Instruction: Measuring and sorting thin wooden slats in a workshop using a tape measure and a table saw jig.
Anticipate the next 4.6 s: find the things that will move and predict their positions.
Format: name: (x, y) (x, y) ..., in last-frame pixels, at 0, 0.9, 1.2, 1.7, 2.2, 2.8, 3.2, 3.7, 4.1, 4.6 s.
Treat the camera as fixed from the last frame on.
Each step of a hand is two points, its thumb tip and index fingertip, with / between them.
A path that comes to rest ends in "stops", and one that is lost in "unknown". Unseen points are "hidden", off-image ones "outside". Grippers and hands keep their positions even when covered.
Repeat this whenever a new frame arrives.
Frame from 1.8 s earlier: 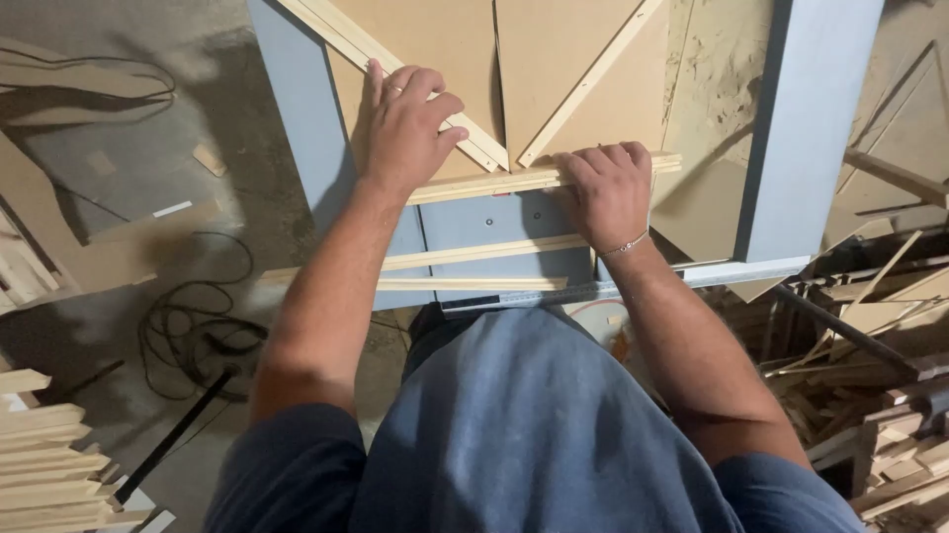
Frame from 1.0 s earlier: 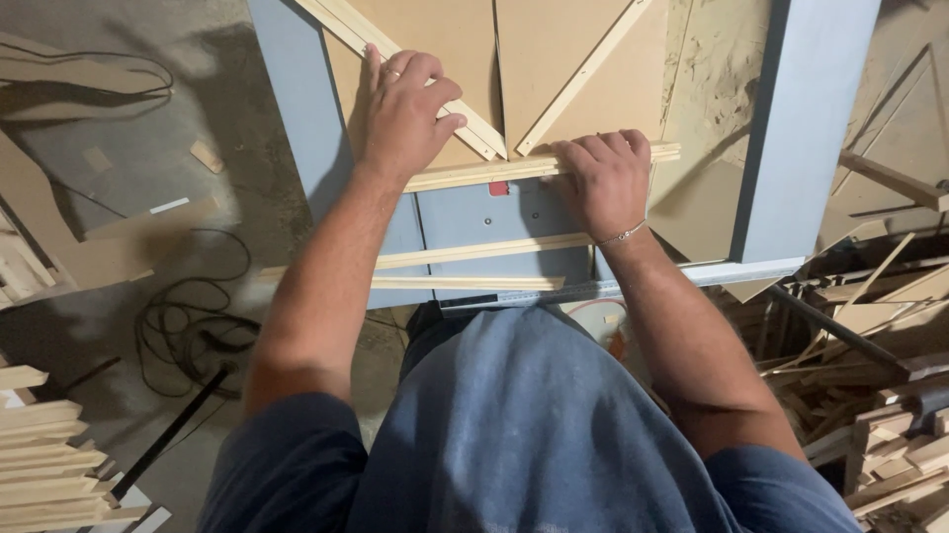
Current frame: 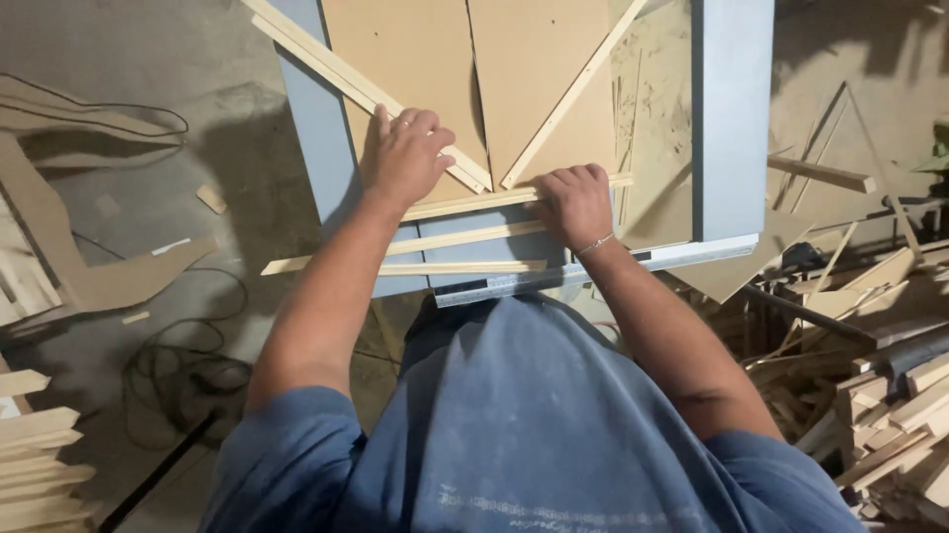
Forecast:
wooden miter sled jig: (477, 74) (479, 144) stops
bundle of long mitered slats: (368, 96) (419, 252) (426, 251) (426, 237) (422, 238) (429, 233) stops
left hand: (448, 163)/(449, 146) (406, 268)/(398, 276) (413, 258)/(406, 258) (277, 255)/(246, 249) (281, 271)/(257, 260) (283, 266)/(263, 255) (283, 263)/(266, 255) (274, 262)/(266, 252) (276, 261)/(266, 254) (366, 249)/(365, 235)
right hand: (532, 204)/(533, 184) (588, 241)/(587, 230) (582, 236)/(575, 232) (588, 216)/(601, 209) (587, 226)/(591, 219) (588, 214)/(593, 204) (593, 211)/(592, 206) stops

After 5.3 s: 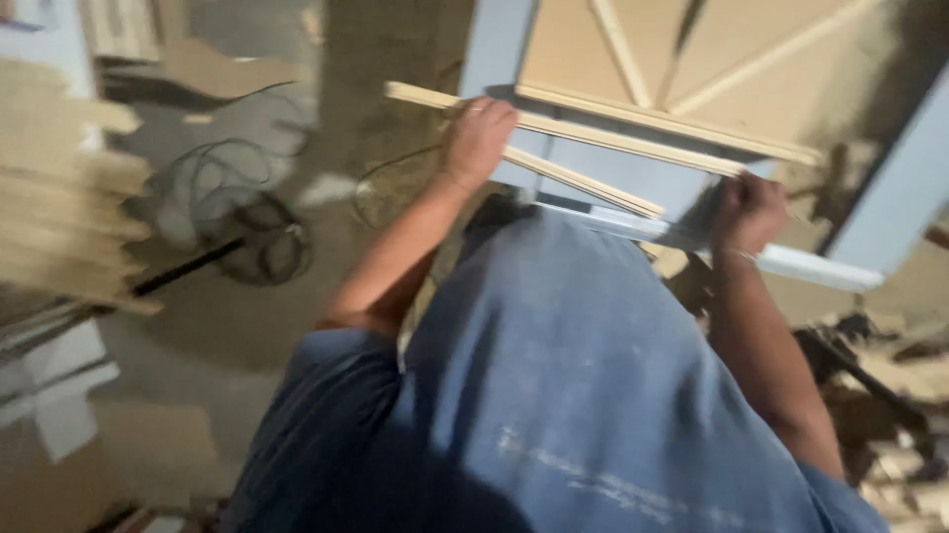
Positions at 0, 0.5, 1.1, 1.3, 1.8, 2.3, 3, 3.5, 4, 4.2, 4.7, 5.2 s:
bundle of long mitered slats: (566, 130) (556, 133) (560, 133) (560, 131) (561, 135) (538, 130) (547, 127) (542, 127) (580, 117) (581, 103) (623, 115) (620, 154)
left hand: (512, 126)/(513, 126) (513, 123)/(517, 122) (509, 122)/(521, 124) (512, 121)/(522, 124) (502, 127)/(512, 125) (495, 127)/(500, 127) (392, 95)/(393, 91) (464, 186)/(461, 184) (539, 219)/(533, 212) (531, 187)/(518, 172) (523, 199)/(522, 189) (490, 274)/(490, 263)
right hand: (735, 183)/(739, 171) (732, 187)/(739, 177) (738, 173)/(735, 182) (741, 175)/(736, 189) (620, 153)/(611, 136) (579, 146)/(561, 131) (589, 141)/(569, 129) (583, 154)/(580, 140) (649, 159)/(644, 160) (658, 158)/(655, 149) (679, 149)/(689, 136) (663, 192)/(676, 178)

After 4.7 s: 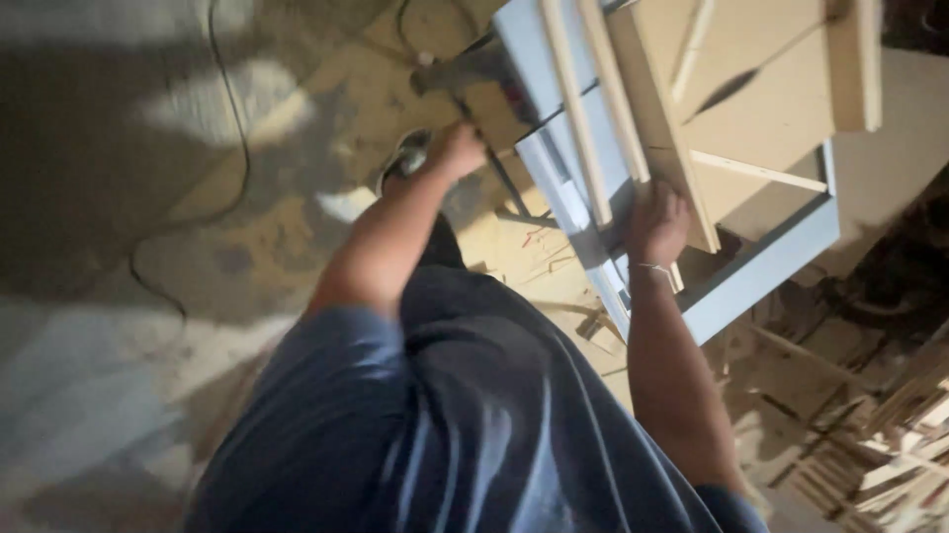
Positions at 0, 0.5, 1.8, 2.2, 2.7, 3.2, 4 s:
bundle of long mitered slats: (626, 133) (625, 154) (536, 137) (417, 133) (141, 35) outside hidden
left hand: (486, 141)/(484, 134) (450, 168)/(444, 163) (593, 206)/(585, 203) (492, 190)/(486, 170) (194, 70)/(221, 70) outside unknown
right hand: (641, 190)/(657, 184) (633, 207)/(643, 205) (613, 273)/(612, 262) (561, 261)/(531, 246) (425, 233)/(425, 246) (376, 15)/(383, 3) outside

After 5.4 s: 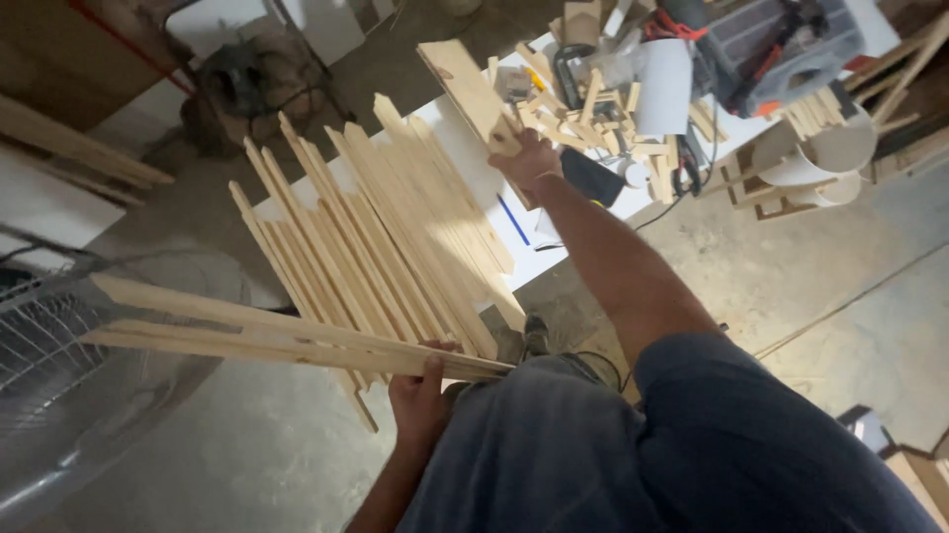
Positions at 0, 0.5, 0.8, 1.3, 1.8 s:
bundle of long mitered slats: (297, 341) (377, 284) (477, 295) outside outside
wide pine board jig: (480, 118) (573, 148) (606, 345) outside outside
left hand: (437, 355)/(450, 352) (477, 343)/(465, 341) (548, 388)/(545, 369) outside outside
right hand: (492, 157)/(524, 131) (602, 209)/(590, 197) (639, 450)/(632, 401) outside outside

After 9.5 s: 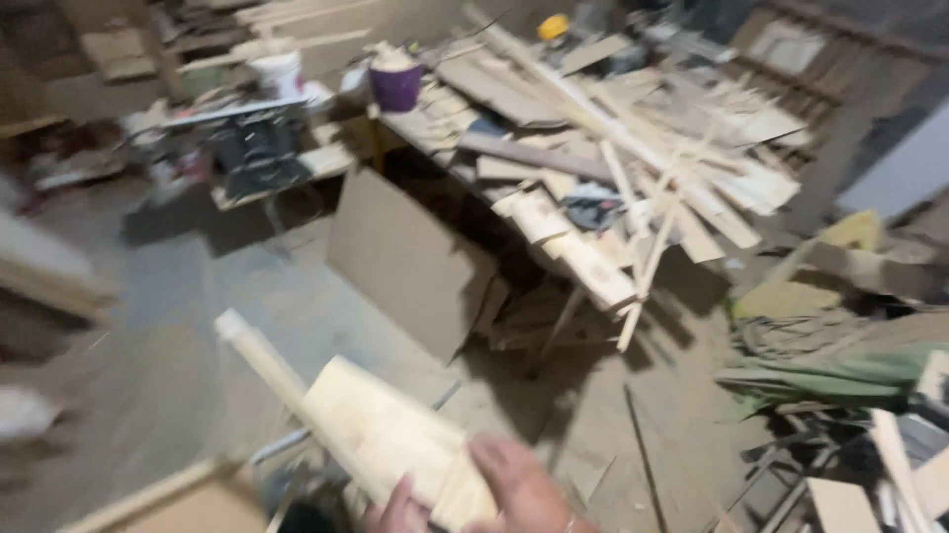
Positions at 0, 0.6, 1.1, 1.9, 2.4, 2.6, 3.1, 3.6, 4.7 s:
bundle of long mitered slats: (311, 415) (376, 433) (349, 433) outside outside outside outside hidden hidden
wide pine board jig: (408, 444) (431, 429) (526, 325) (582, 262) hidden hidden hidden hidden hidden
left hand: (412, 481)/(414, 496) (428, 450)/(434, 486) (400, 463)/(400, 478) outside outside outside outside unknown
right hand: (467, 532)/(468, 443) outside/(521, 437) (551, 403)/(578, 343) (556, 295)/(589, 263) outside outside outside outside unknown

